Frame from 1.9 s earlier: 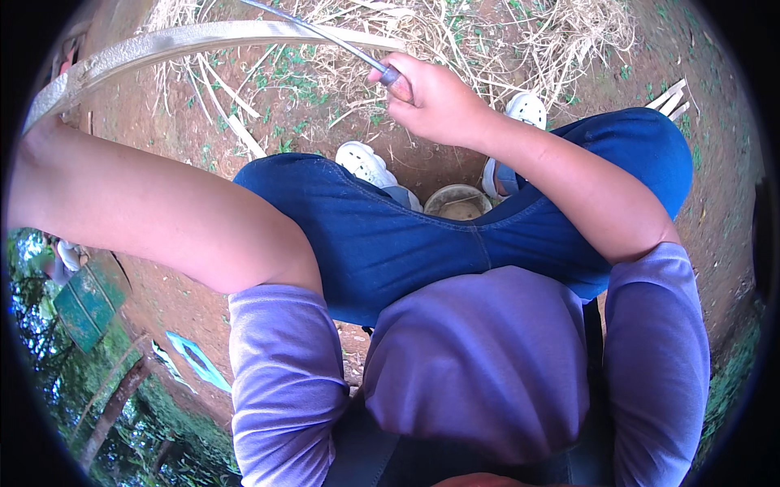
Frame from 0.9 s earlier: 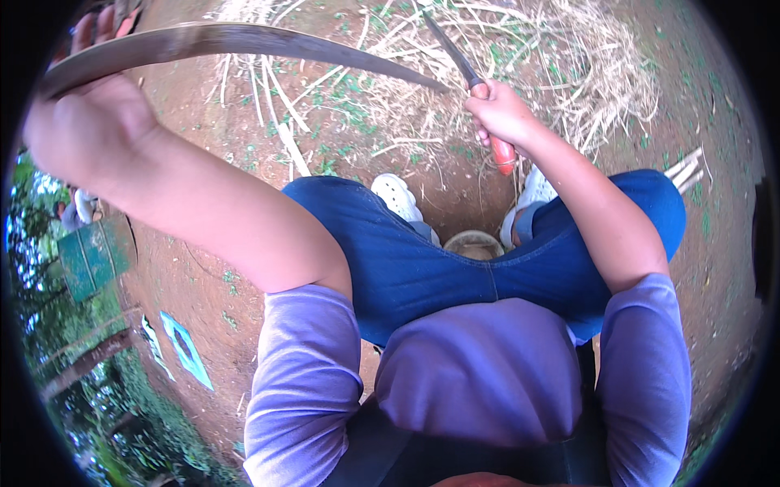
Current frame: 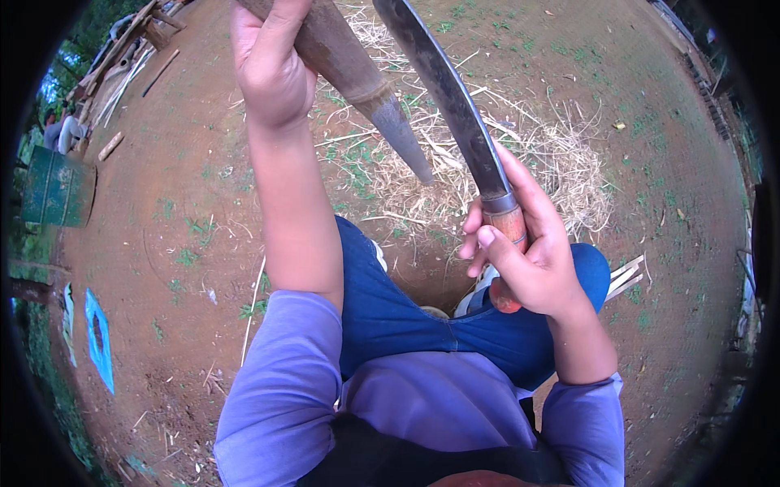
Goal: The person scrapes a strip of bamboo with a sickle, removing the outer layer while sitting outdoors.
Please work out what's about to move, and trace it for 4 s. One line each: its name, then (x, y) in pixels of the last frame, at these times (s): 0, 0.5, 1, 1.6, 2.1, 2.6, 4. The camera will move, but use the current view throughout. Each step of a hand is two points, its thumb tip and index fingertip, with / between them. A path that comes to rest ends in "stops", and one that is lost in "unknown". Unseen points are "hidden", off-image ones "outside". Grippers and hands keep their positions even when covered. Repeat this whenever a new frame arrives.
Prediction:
long flat bamboo strip: (311, 30) (355, 71) (373, 79) (383, 103) (397, 95) (388, 60) (353, 17)
knife with orange handle: (496, 195) (451, 151) (452, 150) (468, 138) (464, 193) (455, 213) (436, 192)
right hand: (482, 232)/(490, 146) (428, 190)/(461, 78) (436, 180)/(468, 80) (448, 169)/(472, 78) (453, 217)/(462, 161) (450, 226)/(454, 185) (424, 208)/(432, 146)

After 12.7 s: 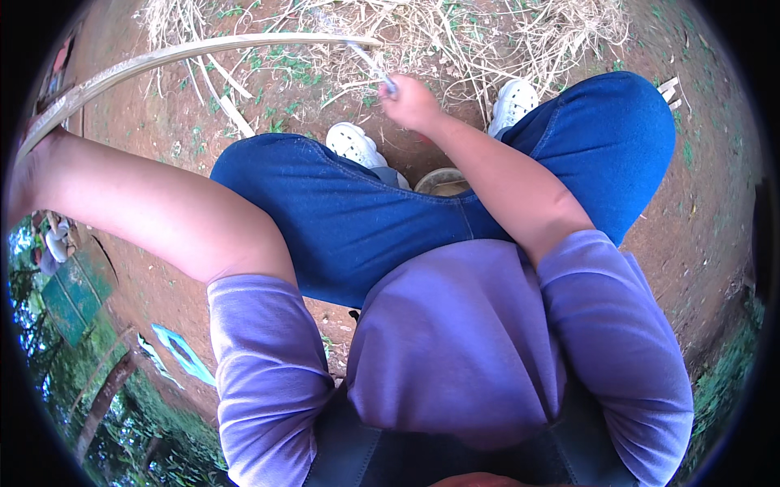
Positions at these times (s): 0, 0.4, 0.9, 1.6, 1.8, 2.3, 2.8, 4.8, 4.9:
knife with orange handle: (389, 84) (416, 87) outside outside outside outside hidden (411, 27) (409, 31)
right hand: (385, 93)/(386, 92) (410, 101)/(412, 110) outside outside outside outside unknown

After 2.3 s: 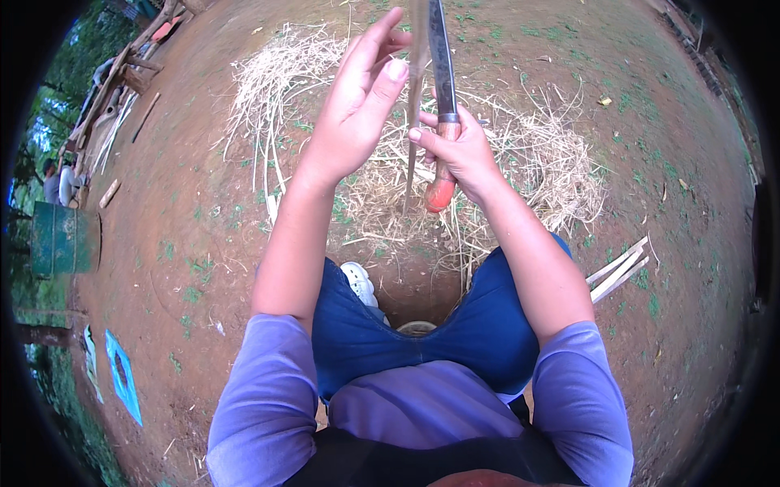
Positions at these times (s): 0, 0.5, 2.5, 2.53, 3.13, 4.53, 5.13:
long flat bamboo strip: (418, 55) (505, 95) (334, 95) (335, 97) (342, 104) (278, 138) (286, 155)
knife with orange handle: (447, 116) (518, 106) (426, 214) (424, 217) (400, 217) (408, 221) (394, 222)
left hand: (399, 62)/(388, 15) (455, 220)/(452, 230) (352, 114)/(351, 113) (352, 117)/(351, 116) (357, 125)/(356, 119) (328, 131)/(322, 137) (353, 147)/(336, 160)
right hand: (413, 132)/(429, 104) (488, 87)/(499, 97) (412, 227)/(410, 209) (411, 230)/(409, 212) (380, 231)/(380, 207) (392, 227)/(391, 230) (379, 226)/(390, 240)

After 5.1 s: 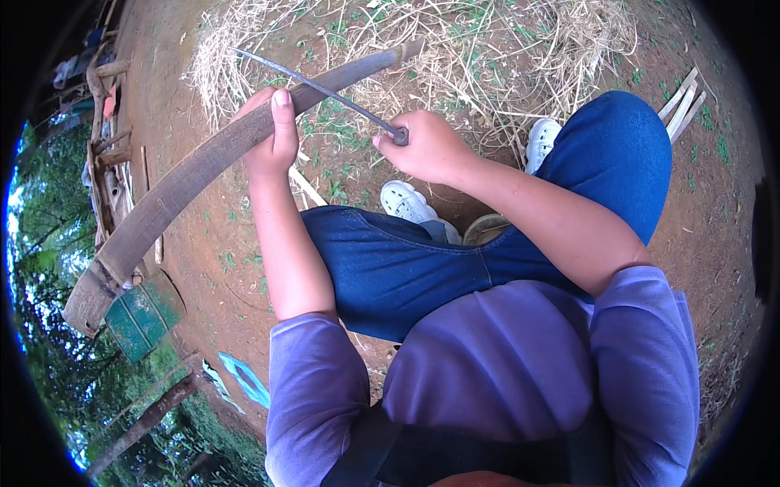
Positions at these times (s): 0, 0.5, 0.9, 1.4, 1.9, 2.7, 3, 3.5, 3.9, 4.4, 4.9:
long flat bamboo strip: (225, 146) (200, 140) (200, 150) (207, 158) (211, 148) (210, 149) (212, 148) (205, 148) (203, 145) (175, 128) (188, 76)
knife with orange handle: (396, 133) (404, 130) (406, 128) (404, 126) (430, 111) (434, 99) (446, 102) (434, 104) (471, 100) (437, 129) (433, 119)
left hand: (286, 88)/(286, 109) (269, 80)/(275, 102) (231, 109)/(261, 101) (249, 133)/(270, 121) (244, 132)/(276, 115) (229, 117)/(269, 103) (228, 116)/(260, 95) (232, 105)/(258, 98) (234, 103)/(253, 92) (157, 127)/(202, 139) (197, 86)/(188, 88)
right hand: (380, 146)/(403, 153) (395, 159)/(409, 147) (386, 151)/(413, 152) (404, 147)/(423, 151) (414, 140)/(424, 141) (430, 123)/(438, 128) (439, 122)/(447, 131) (432, 127)/(438, 131) (466, 115)/(469, 124) (433, 146)/(445, 154) (423, 129)/(439, 142)

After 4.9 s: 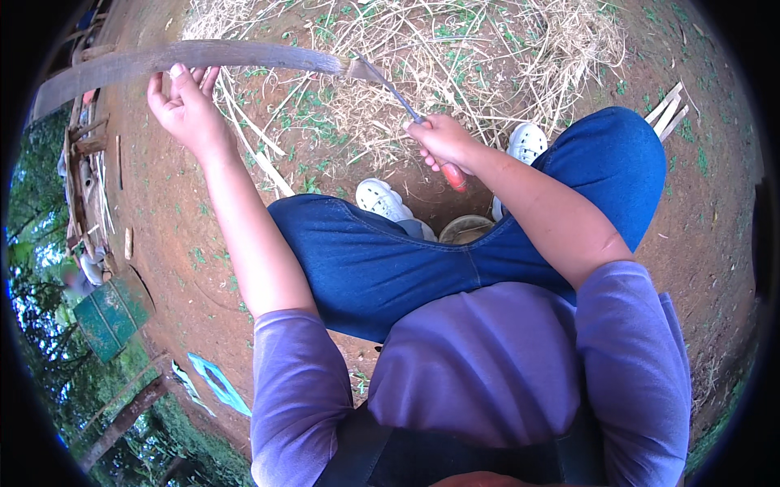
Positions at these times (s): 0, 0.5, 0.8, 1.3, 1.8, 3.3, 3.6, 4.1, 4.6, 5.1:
long flat bamboo strip: (171, 56) (177, 57) (177, 59) (172, 65) (189, 55) (163, 69) (173, 65) (190, 70) (179, 106) (202, 101)
knife with orange handle: (416, 117) (398, 118) (439, 122) (411, 124) (385, 115) (394, 111) (408, 117) (428, 127) (426, 69) (474, 35)
left hand: (179, 67)/(169, 70) (199, 57)/(193, 53) (199, 58)/(194, 53) (178, 63)/(177, 60) (197, 58)/(197, 58) (205, 62)/(203, 53) (215, 57)/(213, 51) (219, 59)/(215, 53) (173, 96)/(177, 94) (148, 134)/(157, 127)
right hand: (405, 127)/(420, 140) (385, 121)/(401, 143) (422, 118)/(438, 147) (403, 126)/(417, 155) (379, 123)/(399, 147) (393, 130)/(398, 124) (397, 130)/(403, 119) (416, 135)/(424, 134) (400, 76)/(414, 77) (437, 34)/(453, 37)

